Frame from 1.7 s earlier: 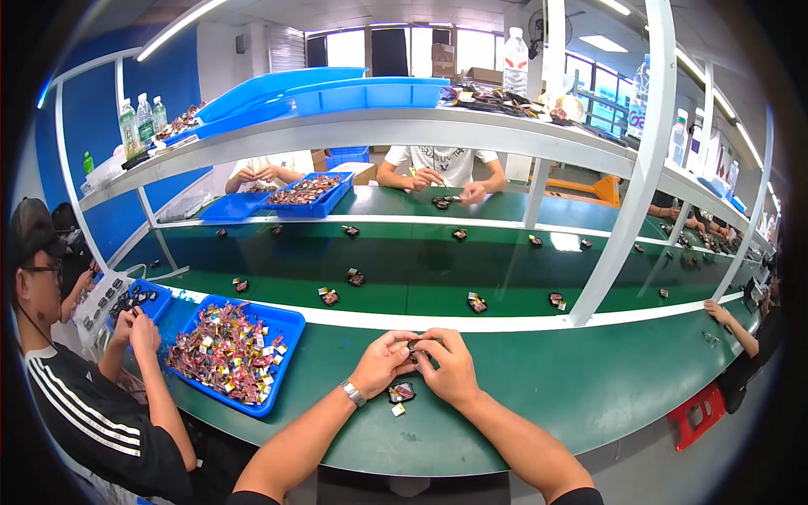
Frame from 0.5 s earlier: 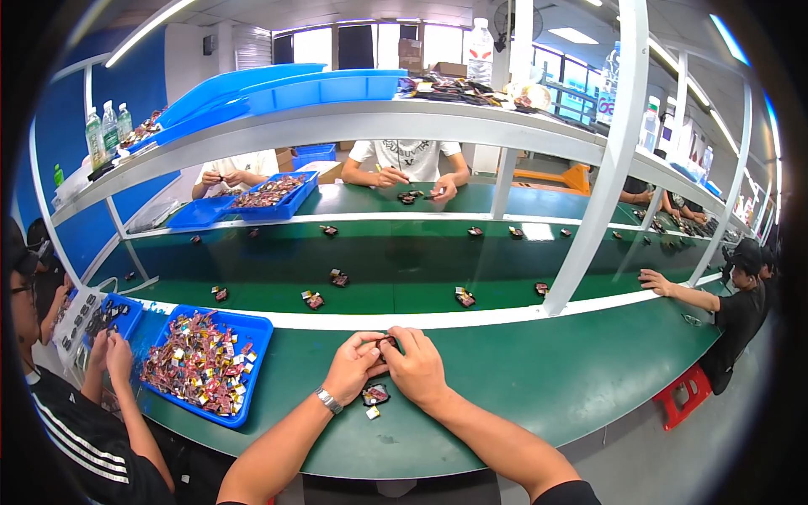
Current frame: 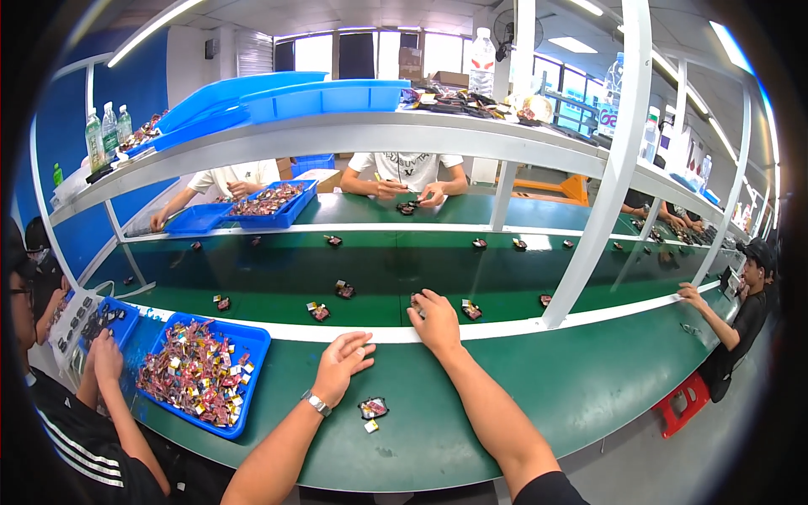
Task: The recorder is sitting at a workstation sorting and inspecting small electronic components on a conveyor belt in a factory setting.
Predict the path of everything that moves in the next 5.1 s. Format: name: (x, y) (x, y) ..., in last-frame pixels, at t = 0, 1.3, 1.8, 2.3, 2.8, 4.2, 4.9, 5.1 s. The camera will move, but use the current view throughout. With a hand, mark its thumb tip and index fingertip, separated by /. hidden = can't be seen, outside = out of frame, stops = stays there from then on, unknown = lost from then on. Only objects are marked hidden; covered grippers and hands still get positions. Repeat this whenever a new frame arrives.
small black electronic module: (418, 311) (436, 312) stops
small black electronic module: (471, 309) (371, 365) (371, 369) (377, 368) stops
left hand: (362, 350)/(363, 335) (364, 359)/(376, 350) (368, 359)/(378, 351) (374, 362)/(380, 354) (367, 359)/(371, 351) (369, 368)/(374, 353) (366, 360)/(373, 355) (366, 361)/(373, 355)
right hand: (412, 310)/(417, 296) (382, 370)/(377, 352) (377, 365)/(380, 359) (386, 367)/(382, 357) (386, 371)/(383, 365) (379, 374)/(377, 367) stops

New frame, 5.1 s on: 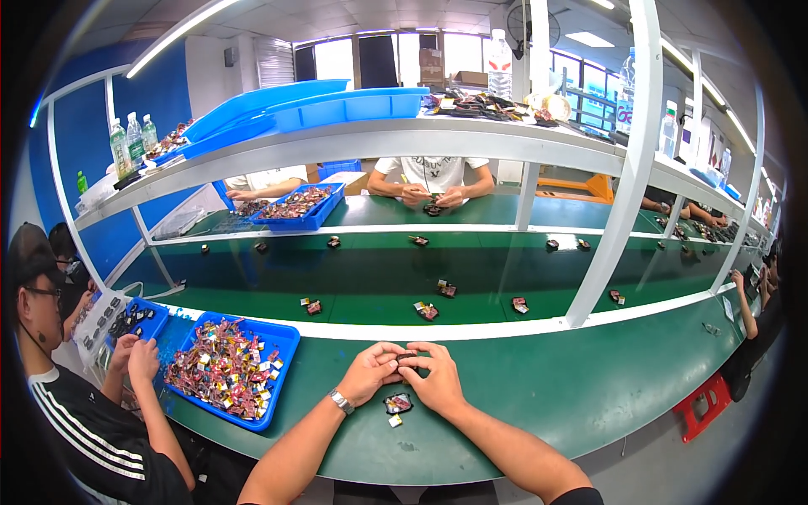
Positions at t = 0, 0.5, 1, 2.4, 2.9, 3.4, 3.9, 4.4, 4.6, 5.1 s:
small black electronic module: (405, 360) (405, 360) (404, 359) (404, 360) (407, 357) (405, 357) (403, 358) (454, 323) (523, 298) (542, 299)
small black electronic module: (446, 289) (446, 289) (446, 289) (446, 289) (446, 289) (446, 289) (446, 289) (446, 289) (446, 289) (523, 278)
left hand: (395, 358)/(402, 353) (394, 357)/(399, 351) (396, 361)/(398, 352) (392, 364)/(395, 353) (397, 358)/(401, 345) (400, 358)/(403, 347) (398, 358)/(402, 348) (389, 351)/(391, 335) (393, 357)/(399, 344) (394, 357)/(400, 348)
right hand: (405, 369)/(402, 361) (404, 369)/(401, 360) (405, 369)/(402, 359) (407, 370)/(403, 361) (412, 359)/(412, 352) (411, 361)/(410, 353) (408, 363)/(407, 356) (452, 325)/(455, 313) (518, 300)/(524, 293) (516, 287)/(521, 274)

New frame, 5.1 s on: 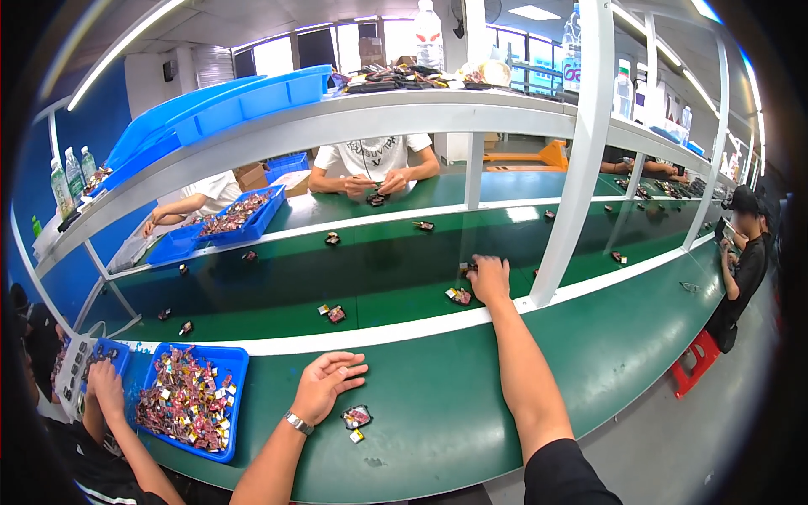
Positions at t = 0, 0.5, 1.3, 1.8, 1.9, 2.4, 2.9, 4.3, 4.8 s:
small black electronic module: (500, 282) (521, 280) stops
small black electronic module: (468, 268) (465, 284) hidden hidden hidden (391, 363) (364, 385) stops
small black electronic module: (460, 297) (456, 291) hidden hidden hidden (389, 399) stops
left hand: (347, 368)/(352, 357) (347, 371)/(354, 361) (346, 372)/(352, 365) (339, 363)/(344, 357) (338, 364)/(343, 358) (346, 368)/(349, 358) (334, 368)/(337, 361) (324, 370)/(326, 364) (335, 363)/(338, 359)
right hand: (472, 272)/(475, 257) (455, 287)/(462, 279) (462, 283)/(462, 280) (362, 370)/(361, 365) (363, 374)/(360, 367) (394, 369)/(383, 354) (393, 369)/(392, 363) (592, 273)/(595, 269) (415, 321)/(433, 295)

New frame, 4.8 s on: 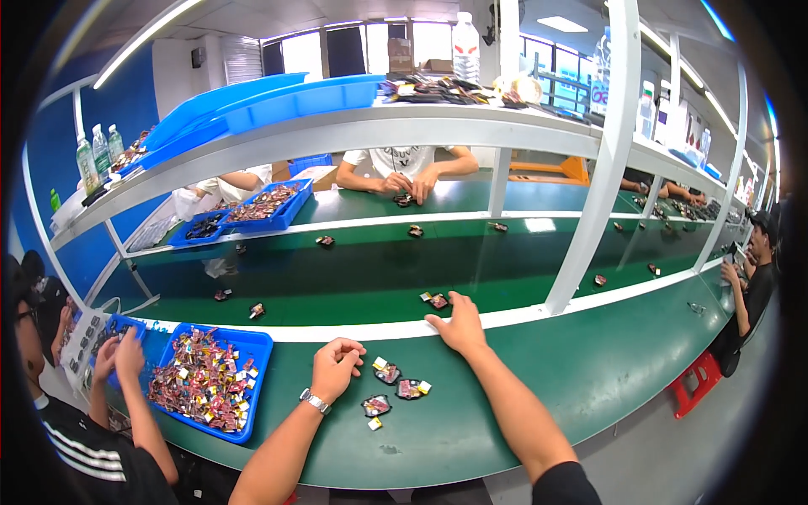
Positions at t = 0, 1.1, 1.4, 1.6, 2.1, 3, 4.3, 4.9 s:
small black electronic module: (437, 300) (378, 353) (379, 352) (380, 351) (382, 354) (379, 353) (374, 351) (383, 347)
left hand: (358, 352)/(362, 348) (370, 352)/(379, 338) (375, 356)/(382, 342) (377, 363)/(383, 342) (374, 356)/(382, 342) (368, 353)/(376, 342) (370, 348)/(375, 338) (374, 352)/(378, 343)
right hand: (437, 319)/(456, 295) (387, 366)/(380, 353) (387, 366)/(384, 357) (386, 361)/(384, 355) (383, 363)/(383, 358) (379, 362)/(375, 353) (380, 354)/(378, 345) (382, 349)/(385, 340)

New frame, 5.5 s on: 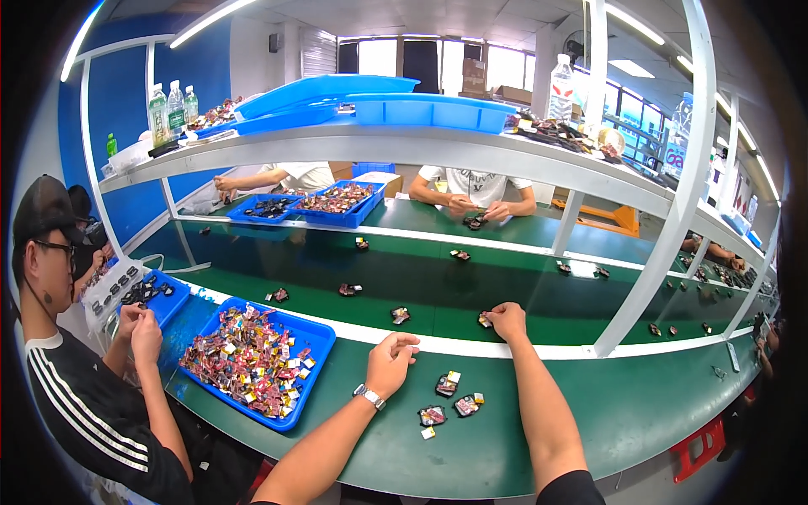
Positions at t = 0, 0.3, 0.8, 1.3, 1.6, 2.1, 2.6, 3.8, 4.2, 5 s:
small black electronic module: (486, 319) (493, 319) (493, 319) (500, 322) (504, 323) (448, 363) (447, 362) stops
small black electronic module: (400, 316) (400, 316) (435, 354) (431, 363) (428, 369) hidden hidden hidden hidden hidden
left hand: (410, 347)/(415, 342) (391, 345)/(396, 337) (403, 340)/(410, 339) (407, 350)/(416, 349) (406, 352)/(409, 352) (437, 360)/(444, 345) (435, 363)/(443, 351) (434, 367)/(439, 355) stops
right hand: (486, 317)/(495, 314) (399, 310)/(424, 306) (425, 364)/(426, 334) (490, 323)/(495, 314) (507, 320)/(513, 317) (456, 361)/(459, 349) (450, 371)/(451, 363) stops

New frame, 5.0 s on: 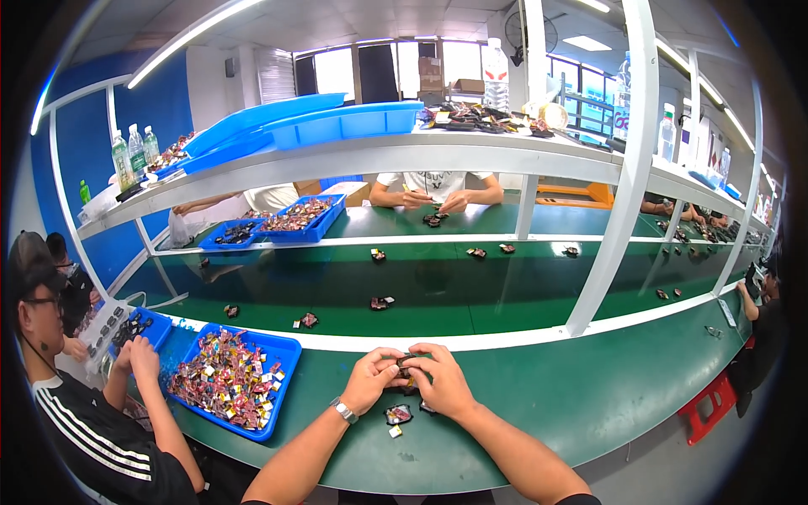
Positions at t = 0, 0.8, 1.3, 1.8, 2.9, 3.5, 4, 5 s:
small black electronic module: (405, 365) (412, 364) (411, 367) (411, 368) (410, 362) (475, 316) (496, 309) (496, 309)
small black electronic module: (380, 303) (380, 303) (380, 303) (380, 303) (380, 303) (380, 303) (431, 302) (388, 366)
right hand: (411, 373)/(407, 362) (415, 364)/(418, 356) (412, 363)/(414, 355) (411, 365)/(413, 356) (408, 373)/(409, 367) (477, 310)/(477, 308) (447, 311)/(447, 289) (414, 371)/(411, 363)

